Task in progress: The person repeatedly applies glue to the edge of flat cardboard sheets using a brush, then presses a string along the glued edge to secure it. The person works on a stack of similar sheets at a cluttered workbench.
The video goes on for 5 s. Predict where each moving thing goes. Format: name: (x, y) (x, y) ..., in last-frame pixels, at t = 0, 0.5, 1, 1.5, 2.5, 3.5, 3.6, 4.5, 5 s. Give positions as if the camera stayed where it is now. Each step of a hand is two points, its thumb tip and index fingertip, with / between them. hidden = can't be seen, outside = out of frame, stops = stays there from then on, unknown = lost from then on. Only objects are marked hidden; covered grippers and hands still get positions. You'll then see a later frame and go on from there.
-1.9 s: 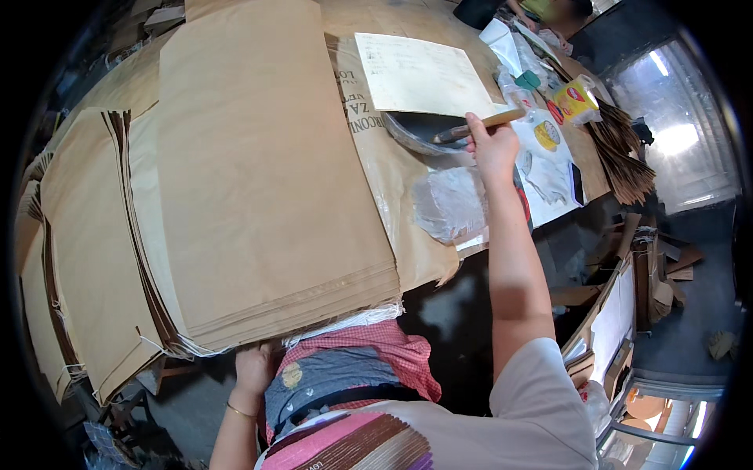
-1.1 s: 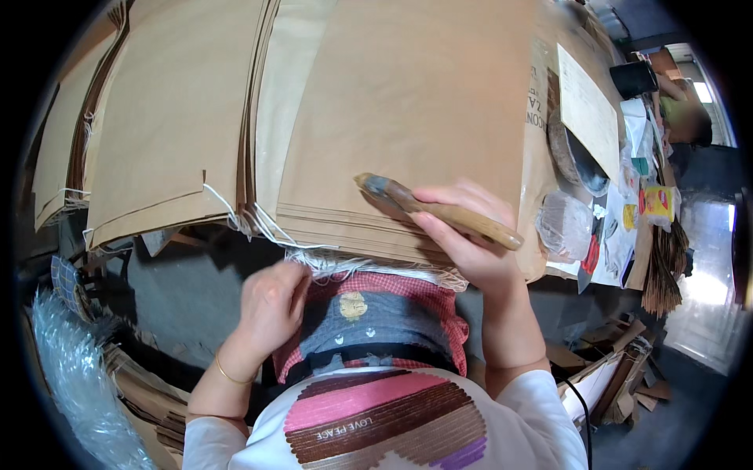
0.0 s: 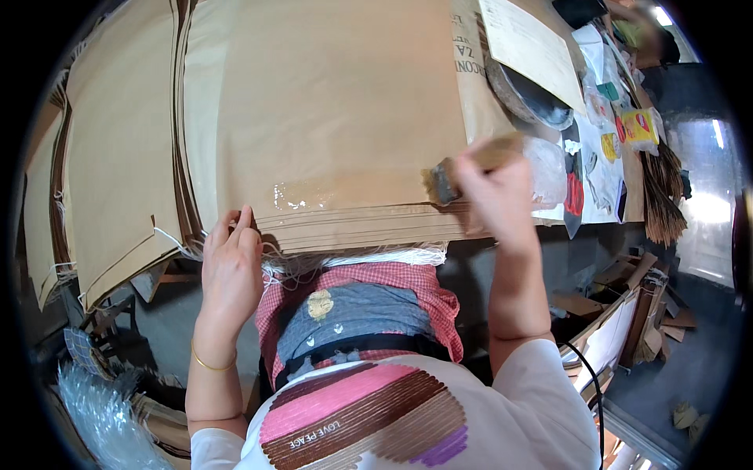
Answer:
wooden-handled glue brush: (471, 168) (556, 182) (556, 182) (556, 182) (556, 182) (556, 182) (556, 182) (556, 182) (576, 196)
flat brown paper bag: (338, 94) (338, 94) (338, 94) (338, 94) (334, 91) (325, 65) (319, 63) (111, 161) (111, 161)
white string: hidden (326, 321) (358, 188) (364, 182) hidden hidden hidden hidden hidden
left hand: (253, 243)/(250, 241) (287, 362)/(273, 357) (232, 207)/(230, 202) (241, 198)/(239, 190) (248, 192)/(242, 183) (233, 201)/(238, 216) (229, 206)/(233, 219) (82, 294)/(79, 293) (306, 286)/(305, 280)
right hand: (474, 155)/(476, 163) (455, 253)/(448, 227) (468, 192)/(463, 188) (461, 189)/(472, 185) (436, 172)/(439, 158) (490, 188)/(486, 163) (482, 185)/(481, 162) (438, 229)/(426, 217) (568, 201)/(574, 190)

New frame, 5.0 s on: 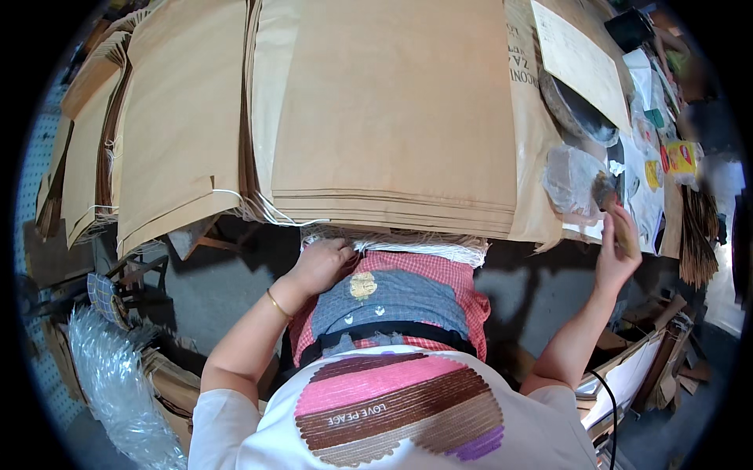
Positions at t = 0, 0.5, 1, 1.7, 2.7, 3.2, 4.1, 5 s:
wooden-handled glue brush: (616, 211) (420, 174) (469, 171) (611, 182) (593, 192) stops
flat brown paper bag: (394, 88) (394, 88) (394, 88) (394, 88) (394, 88) (394, 88) (397, 87) (407, 77)
white string: hidden hidden hidden hidden (409, 169) (409, 173) (378, 174) hidden
left hand: (347, 266)/(348, 261) (319, 256)/(318, 258) (316, 218)/(316, 204) (305, 216)/(307, 206) (286, 164)/(286, 163) (282, 167)/(285, 151) (319, 184)/(318, 166) (324, 187)/(294, 142)
right hand: (609, 217)/(615, 206) (413, 162)/(412, 163) (456, 160)/(467, 171) (603, 178)/(609, 171) (512, 186)/(512, 184) (501, 197)/(520, 196) (491, 182)/(492, 181) (478, 187)/(516, 162)

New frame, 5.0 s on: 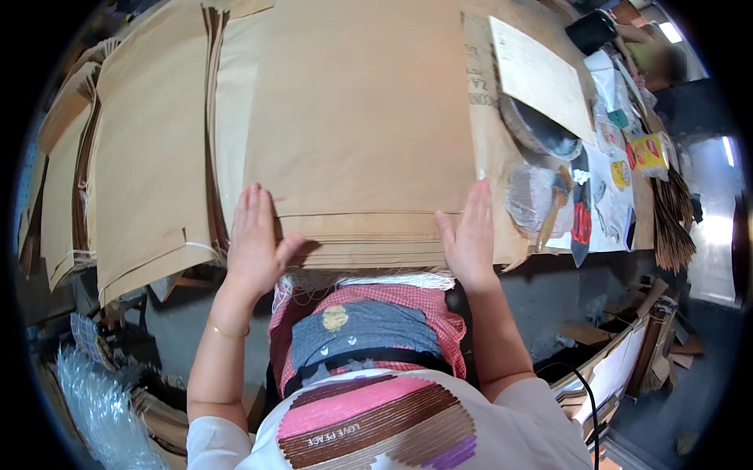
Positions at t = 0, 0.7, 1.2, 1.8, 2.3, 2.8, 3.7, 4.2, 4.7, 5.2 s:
wooden-handled glue brush: (554, 207) (554, 207) (554, 207) (555, 215) (573, 133) (595, 141) (320, 231) (460, 211) (563, 204) (556, 211)
flat brown paper bag: (362, 112) (312, 91) (140, 148) (151, 143) stops
left hand: (289, 230)/(257, 187) (210, 255)/(214, 261) (99, 275)/(103, 280) (257, 220)/(232, 190) (255, 233)/(236, 202) (308, 292)/(310, 285) (281, 272)/(278, 266) (274, 271)/(273, 262) (282, 287)/(279, 288) (227, 271)/(226, 271)
right hand: (439, 215)/(475, 186) (451, 206)/(449, 192) (228, 239)/(224, 210) (561, 230)/(559, 211) (571, 121)/(573, 135) (589, 126)/(592, 148) (321, 233)/(317, 221) (455, 204)/(466, 211) (557, 226)/(558, 206) (467, 272)/(459, 264)

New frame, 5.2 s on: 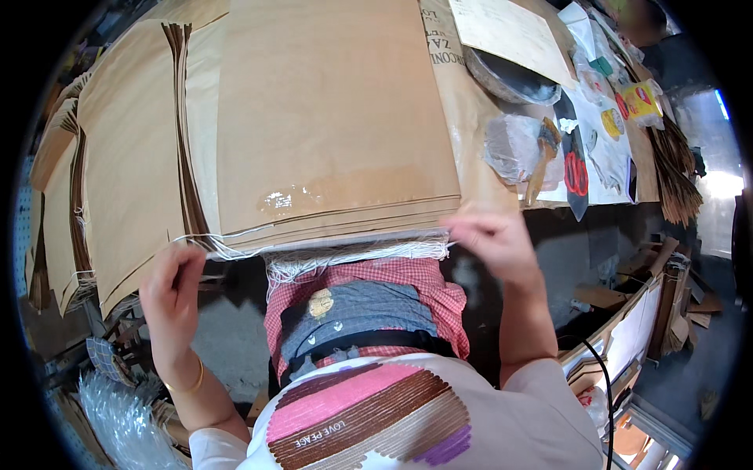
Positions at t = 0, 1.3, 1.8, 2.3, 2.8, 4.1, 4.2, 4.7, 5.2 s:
wooden-handled glue brush: (542, 159) (542, 159) (542, 159) (542, 159) (542, 159) (548, 181) (497, 191) (306, 179) (406, 155)
flat brown paper bag: (329, 100) (320, 103) (324, 101) (321, 72) (163, 138) (122, 178) stops
left hand: (201, 258)/(199, 258) (254, 201)/(247, 201) (304, 233)/(260, 182) (236, 208)/(215, 189) (136, 289)/(146, 293) (312, 274)/(309, 272) (303, 276)/(298, 275) (266, 253)/(264, 242) (264, 247)/(261, 242)
right hand: (449, 232)/(439, 225) (420, 169)/(427, 166) (372, 202)/(395, 154) (471, 171)/(472, 149) (337, 175)/(338, 152) (543, 174)/(550, 171) (489, 175)/(493, 173) (294, 169)/(308, 176) (402, 150)/(415, 154)

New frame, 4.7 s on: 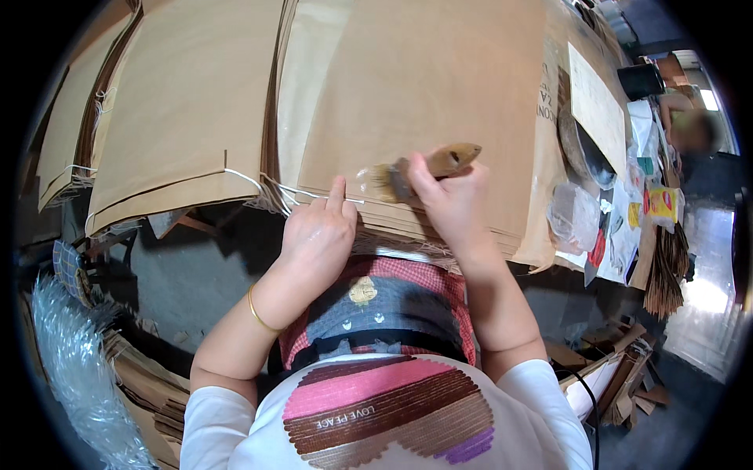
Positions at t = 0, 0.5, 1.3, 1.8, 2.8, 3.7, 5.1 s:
wooden-handled glue brush: (418, 172) (500, 187) (587, 224) stops
white string: hidden hidden (406, 290) (418, 185) (427, 188) (420, 188) hidden
left hand: (332, 225)/(336, 214) (330, 218)/(329, 211) (387, 329)/(366, 326) (173, 136)/(176, 143) (328, 195)/(351, 167) (324, 197)/(353, 169) (327, 170)/(309, 131)
right hand: (417, 159)/(421, 169) (499, 182)/(506, 189) (462, 277)/(457, 257) (545, 242)/(543, 233) (501, 220)/(521, 228) (499, 223)/(517, 223) (501, 213)/(530, 201)

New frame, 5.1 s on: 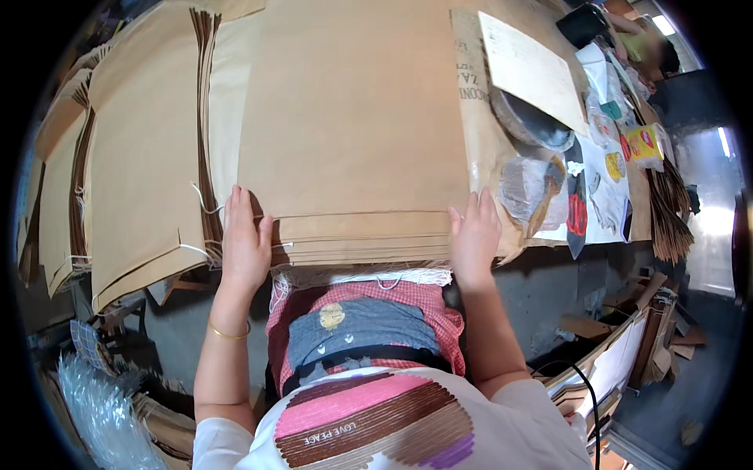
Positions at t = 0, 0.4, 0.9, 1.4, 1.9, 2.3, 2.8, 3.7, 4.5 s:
wooden-handled glue brush: (546, 197) (546, 197) (546, 197) (546, 197) (555, 199) (561, 121) (584, 131) (319, 225) (561, 182)
flat brown paper bag: (355, 112) (339, 94) (128, 158) (139, 148) stops
left hand: (268, 220)/(244, 190) (260, 231)/(258, 239) (88, 283)/(92, 287) (229, 269)/(214, 248) (243, 224)/(228, 198) (248, 305)/(238, 305) (301, 292)/(303, 287) (281, 278)/(278, 269) (271, 273)/(268, 272)
right hand: (451, 210)/(478, 189) (488, 218)/(484, 201) (219, 213)/(211, 192) (533, 218)/(528, 196) (556, 209)/(557, 191) (559, 116)/(562, 125) (582, 116)/(587, 133) (310, 232)/(310, 220) (556, 193)/(560, 177)

